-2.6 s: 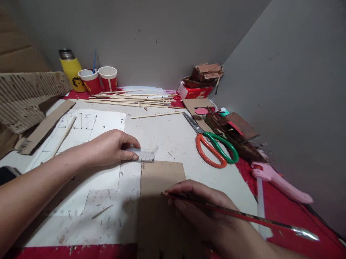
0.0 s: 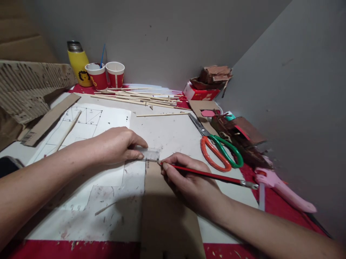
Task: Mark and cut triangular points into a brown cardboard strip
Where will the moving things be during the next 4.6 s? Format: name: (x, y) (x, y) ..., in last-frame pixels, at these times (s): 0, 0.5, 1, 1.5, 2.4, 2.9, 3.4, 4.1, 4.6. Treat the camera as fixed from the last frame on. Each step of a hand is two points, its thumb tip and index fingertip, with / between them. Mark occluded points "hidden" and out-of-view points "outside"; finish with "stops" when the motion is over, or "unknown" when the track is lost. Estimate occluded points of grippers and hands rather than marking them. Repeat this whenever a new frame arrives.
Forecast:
red and black pencil: (208, 175) (207, 174) (207, 172) (207, 172) (296, 219) (287, 221) (292, 233) outside (283, 257)
clear plastic ruler: (149, 154) (148, 152) (146, 135) (145, 136) (151, 214) (157, 224) (157, 223) (166, 239) (168, 237)
left hand: (142, 156)/(146, 153) (141, 153)/(145, 151) (141, 138)/(140, 132) (140, 138)/(140, 133) (165, 187)/(153, 164) (158, 182)/(161, 161) (162, 218)/(174, 180) (175, 219)/(170, 176) (162, 208)/(175, 179)
right hand: (163, 163)/(164, 171) (163, 164)/(163, 172) (164, 163)/(164, 172) (163, 164)/(165, 173) (216, 192)/(197, 191) (208, 200)/(193, 197) (207, 203)/(192, 206) (209, 230)/(190, 227) (205, 214)/(188, 213)

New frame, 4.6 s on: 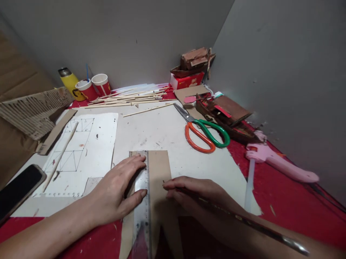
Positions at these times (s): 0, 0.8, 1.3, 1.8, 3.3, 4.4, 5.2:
red and black pencil: (232, 215) (235, 181) (190, 170) (189, 173) (195, 180) (197, 179) (204, 177)
right hand: (173, 190)/(162, 191) (165, 175)/(168, 175) (151, 173)/(159, 175) (154, 174)/(156, 178) (157, 176)/(158, 183) (158, 176)/(160, 183) (159, 172)/(161, 174)

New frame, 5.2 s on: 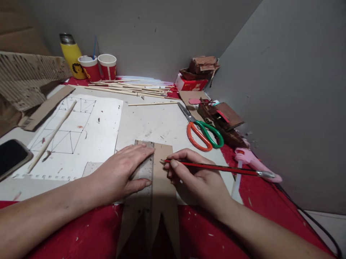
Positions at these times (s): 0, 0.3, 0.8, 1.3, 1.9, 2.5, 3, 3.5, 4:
red and black pencil: (216, 168) (216, 166) (211, 166) (208, 165) (211, 167) (212, 167) (233, 176) (186, 164) (185, 166)
clear plastic ruler: (143, 198) (143, 197) (128, 195) (127, 193) (129, 191) (127, 193) (128, 198) stops
left hand: (146, 180)/(155, 152) (145, 180)/(154, 152) (135, 176)/(146, 150) (131, 180)/(141, 153) (131, 176)/(143, 152) (133, 177)/(142, 151) (135, 179)/(142, 152) stops
right hand: (168, 161)/(169, 164) (168, 160)/(169, 161) (167, 161)/(167, 163) (167, 161)/(166, 163) (169, 162)/(166, 164) (168, 162)/(167, 164) (167, 167)/(168, 169) (148, 164)/(150, 166) (148, 164)/(148, 169)

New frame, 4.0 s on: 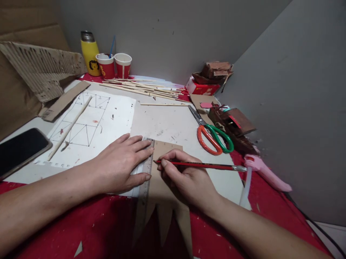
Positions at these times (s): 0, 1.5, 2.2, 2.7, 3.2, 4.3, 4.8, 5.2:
red and black pencil: (200, 165) (201, 168) (202, 167) (203, 168) (217, 166) (248, 159) (246, 158) (258, 160)
clear plastic ruler: (141, 193) (141, 192) (142, 193) (141, 193) (141, 193) (121, 189) (169, 188) (184, 193)
left hand: (148, 175)/(154, 151) (148, 175)/(154, 152) (148, 175)/(154, 152) (148, 174)/(155, 152) (148, 175)/(154, 152) (152, 151)/(152, 137) (180, 138)/(175, 135) (181, 154)/(182, 150)
right hand: (162, 160)/(161, 166) (161, 161)/(160, 167) (161, 162)/(162, 167) (162, 162)/(162, 167) (166, 158)/(169, 164) (210, 145)/(201, 146) (210, 143)/(204, 144) (224, 145)/(207, 147)

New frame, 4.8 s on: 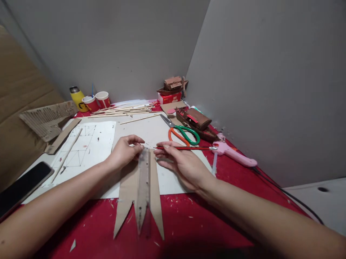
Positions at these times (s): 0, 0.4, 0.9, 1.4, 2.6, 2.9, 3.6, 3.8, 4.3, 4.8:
red and black pencil: (185, 148) (194, 148) (193, 148) (196, 152) (183, 156) (183, 156) (184, 160) (185, 161) (186, 164) (188, 160)
clear plastic ruler: (144, 186) (152, 186) (150, 183) (150, 182) (150, 190) stops
left hand: (144, 145)/(143, 144) (147, 157)/(150, 154) (147, 180)/(151, 157) stops
right hand: (161, 144)/(159, 146) (168, 143)/(165, 147) (166, 141)/(164, 149) (165, 146)/(164, 151) (158, 162)/(159, 164) (160, 163)/(159, 165) (162, 163)/(161, 168) stops

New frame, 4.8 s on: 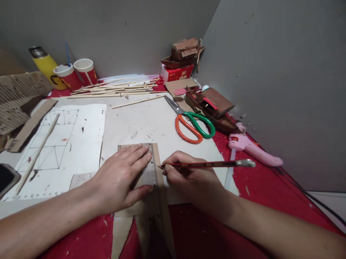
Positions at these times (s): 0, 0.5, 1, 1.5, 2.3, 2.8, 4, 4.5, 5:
red and black pencil: (207, 165) (193, 197) (169, 224) (187, 204) (186, 197) (177, 170) hidden (201, 205) (201, 206)
clear plastic ruler: (151, 201) (153, 198) (153, 199) (153, 177) (147, 180) (146, 177) (154, 187) (153, 183) (154, 183)
brown cardboard strip with triangular points: (139, 206) (139, 206) (139, 206) (143, 200) (145, 197) (144, 190) (151, 200) stops
left hand: (150, 187)/(152, 155) (143, 171)/(142, 146) (141, 172)/(141, 147) (138, 166)/(141, 154) (138, 232)/(142, 195) (140, 223)/(144, 195) (137, 235)/(148, 210) (137, 228)/(148, 204) (133, 225)/(148, 205)
right hand: (169, 166)/(167, 175) (164, 179)/(170, 185) (147, 225)/(146, 190) (178, 188)/(160, 180) (173, 177)/(159, 174) (156, 160)/(148, 151) unknown

